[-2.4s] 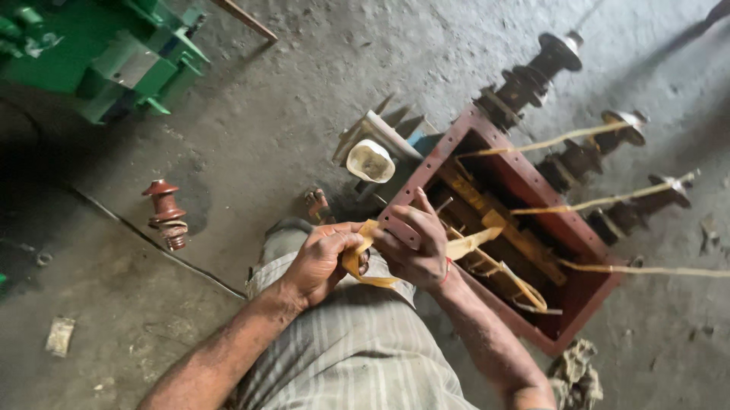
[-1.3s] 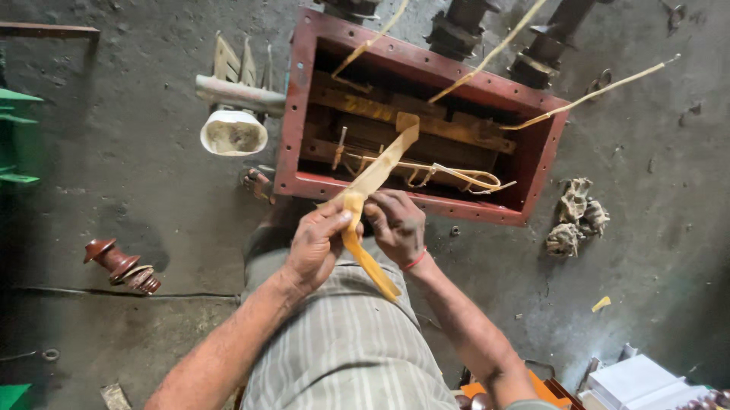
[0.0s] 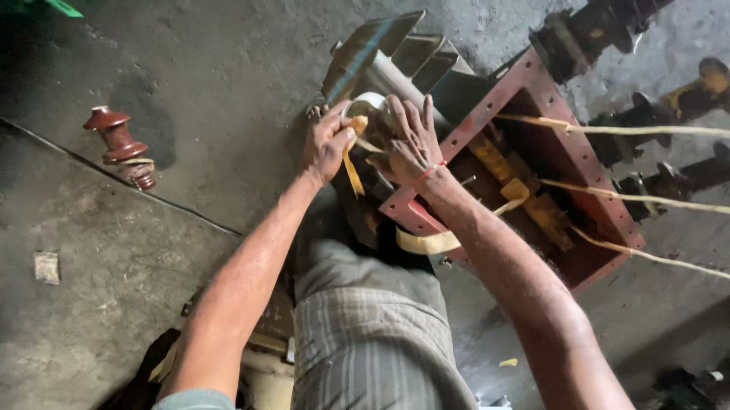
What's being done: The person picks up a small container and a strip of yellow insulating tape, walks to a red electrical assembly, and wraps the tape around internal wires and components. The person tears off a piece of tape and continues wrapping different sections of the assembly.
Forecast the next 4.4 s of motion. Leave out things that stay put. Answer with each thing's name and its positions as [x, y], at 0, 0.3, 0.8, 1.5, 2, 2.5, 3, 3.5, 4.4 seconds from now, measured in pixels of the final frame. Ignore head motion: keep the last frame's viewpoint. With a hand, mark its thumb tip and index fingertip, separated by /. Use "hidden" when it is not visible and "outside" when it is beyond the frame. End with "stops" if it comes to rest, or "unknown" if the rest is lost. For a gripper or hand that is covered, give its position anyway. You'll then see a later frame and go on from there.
short yellow tape strip: [348, 154] [345, 158] [343, 161] [344, 160] [347, 151] [335, 147] [446, 259] [487, 289] [448, 272]
left hand: [350, 131]/[354, 127] [349, 138]/[353, 132] [341, 129]/[344, 124] [339, 128]/[343, 124] [340, 129]/[343, 119] [332, 131]/[330, 123] [454, 230]/[456, 221] [492, 257]/[496, 243] [468, 247]/[475, 236]
right hand: [371, 163]/[371, 121] [372, 157]/[369, 108] [368, 155]/[362, 105] [367, 159]/[367, 112] [423, 159]/[428, 118] [499, 223]/[494, 192] [486, 237]/[485, 231] [523, 275]/[543, 263] [504, 264]/[531, 257]

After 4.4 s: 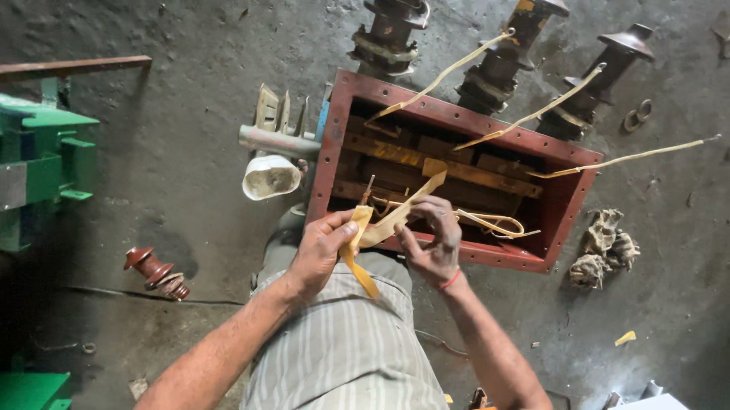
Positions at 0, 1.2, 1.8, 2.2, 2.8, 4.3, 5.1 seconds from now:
short yellow tape strip: [352, 253] [418, 191] [429, 173] [430, 173] [425, 172] [444, 135] [430, 184]
insulated lead wire: [440, 77] [480, 135] [493, 143] [493, 139] [491, 133] [508, 148] [508, 140]
left hand: [355, 225]/[367, 214] [390, 152]/[393, 146] [422, 170]/[407, 161] [424, 169]/[426, 164] [421, 165]/[421, 158] [421, 172]/[407, 178] [420, 169]/[422, 162]
right hand: [396, 226]/[412, 210] [423, 182]/[441, 173] [436, 169]/[454, 157] [433, 168]/[451, 158] [426, 176]/[448, 164] [439, 185]/[447, 175] [427, 200]/[460, 180]

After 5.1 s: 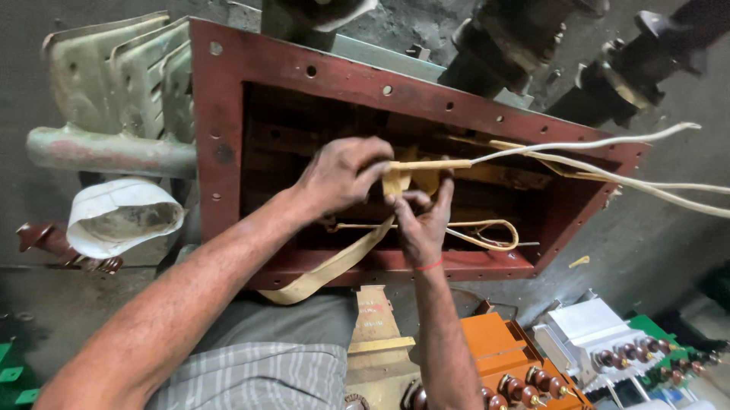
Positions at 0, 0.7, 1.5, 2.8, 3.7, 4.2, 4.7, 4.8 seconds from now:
short yellow tape strip: [397, 182] [398, 192] [425, 123] [388, 195] [401, 163] [412, 135] [411, 150] [396, 159]
insulated lead wire: [525, 149] [527, 143] [516, 178] [524, 182] [519, 194] [509, 175] [504, 169] [514, 167]
left hand: [382, 167]/[385, 153] [375, 164]/[385, 159] [387, 160]/[383, 154] [372, 196]/[389, 178] [381, 166]/[390, 158] [387, 163]/[380, 155] [378, 161]/[353, 164] [382, 163]/[352, 161]
right hand: [393, 200]/[441, 168] [431, 178]/[458, 160] [407, 179]/[447, 145] [383, 200]/[443, 177] [419, 179]/[451, 158] [402, 185]/[438, 141] [386, 177]/[452, 145] [383, 175]/[452, 148]

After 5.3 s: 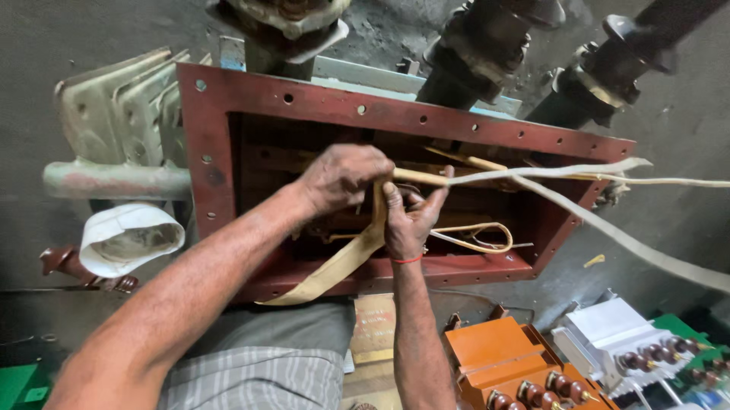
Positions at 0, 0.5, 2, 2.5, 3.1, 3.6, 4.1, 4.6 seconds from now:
short yellow tape strip: [381, 196] [373, 211] [371, 172] [387, 190] [381, 168] [380, 166] [374, 174] [392, 176]
insulated lead wire: [502, 173] [502, 186] [492, 151] [505, 168] [511, 159] [510, 147] [511, 148] [513, 162]
left hand: [371, 183]/[388, 167] [367, 199]/[384, 183] [364, 160]/[363, 153] [374, 188]/[386, 174] [377, 176]/[382, 169] [379, 167]/[367, 176] [363, 174]/[357, 176] [388, 177]/[395, 171]
right hand: [386, 190]/[446, 170] [382, 199]/[444, 188] [382, 173]/[439, 157] [386, 194]/[453, 192] [382, 221]/[449, 206] [374, 190]/[448, 170] [377, 181]/[437, 157] [387, 184]/[441, 158]

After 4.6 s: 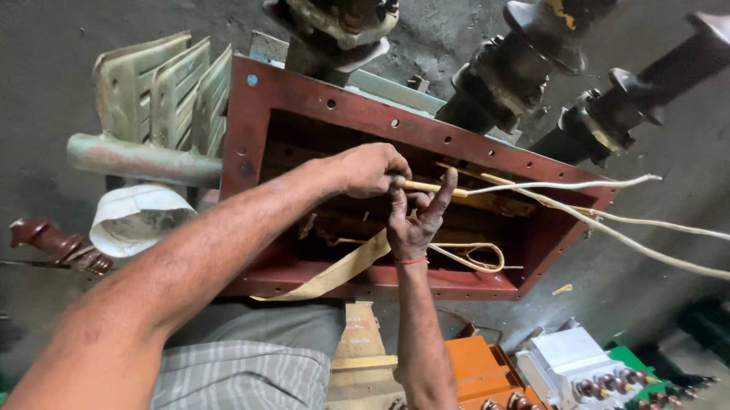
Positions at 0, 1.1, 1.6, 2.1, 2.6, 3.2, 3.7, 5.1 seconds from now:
short yellow tape strip: [401, 184] [385, 196] [376, 192] [375, 194] [371, 193] [373, 194] [381, 199] [394, 190]
insulated lead wire: [519, 186] [507, 198] [504, 200] [503, 202] [496, 195] [498, 199] [505, 201] [497, 203]
left hand: [398, 185]/[404, 181] [390, 194]/[391, 201] [382, 195]/[389, 194] [386, 198]/[386, 201] [383, 198]/[383, 198] [388, 200]/[380, 206] [381, 199]/[392, 200] [392, 188]/[406, 182]
right hand: [396, 192]/[453, 174] [388, 202]/[387, 195] [387, 212]/[371, 198] [388, 215]/[379, 201] [393, 221]/[370, 197] [380, 206]/[381, 201] [374, 221]/[400, 216] [407, 178]/[420, 156]

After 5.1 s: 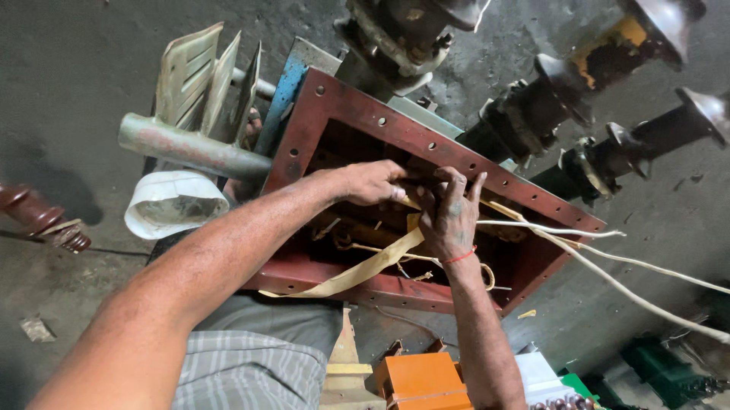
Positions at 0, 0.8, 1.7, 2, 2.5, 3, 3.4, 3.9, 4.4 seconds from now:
short yellow tape strip: [405, 199] [396, 178] hidden hidden hidden hidden hidden hidden hidden
long pale yellow tape strip: [365, 269] [365, 269] [365, 269] [365, 269] [365, 269] [374, 268] [371, 243] [397, 337] [392, 381]
insulated lead wire: [508, 223] [533, 211] [391, 150] [359, 175] [419, 168] [450, 125] stops
left hand: [404, 197]/[417, 193] [385, 182]/[385, 140] [352, 128]/[356, 131] [335, 99]/[334, 115] [333, 129]/[329, 120] [307, 222]/[301, 185] [358, 126]/[357, 80] [350, 126]/[347, 110] [367, 123]/[348, 107]
right hand: [423, 190]/[439, 171] [423, 189]/[437, 142] [355, 159]/[402, 127] [335, 170]/[388, 121] [366, 162]/[412, 135] [328, 283]/[345, 247] [307, 259]/[308, 226] [372, 361]/[398, 347] [380, 395]/[415, 390]

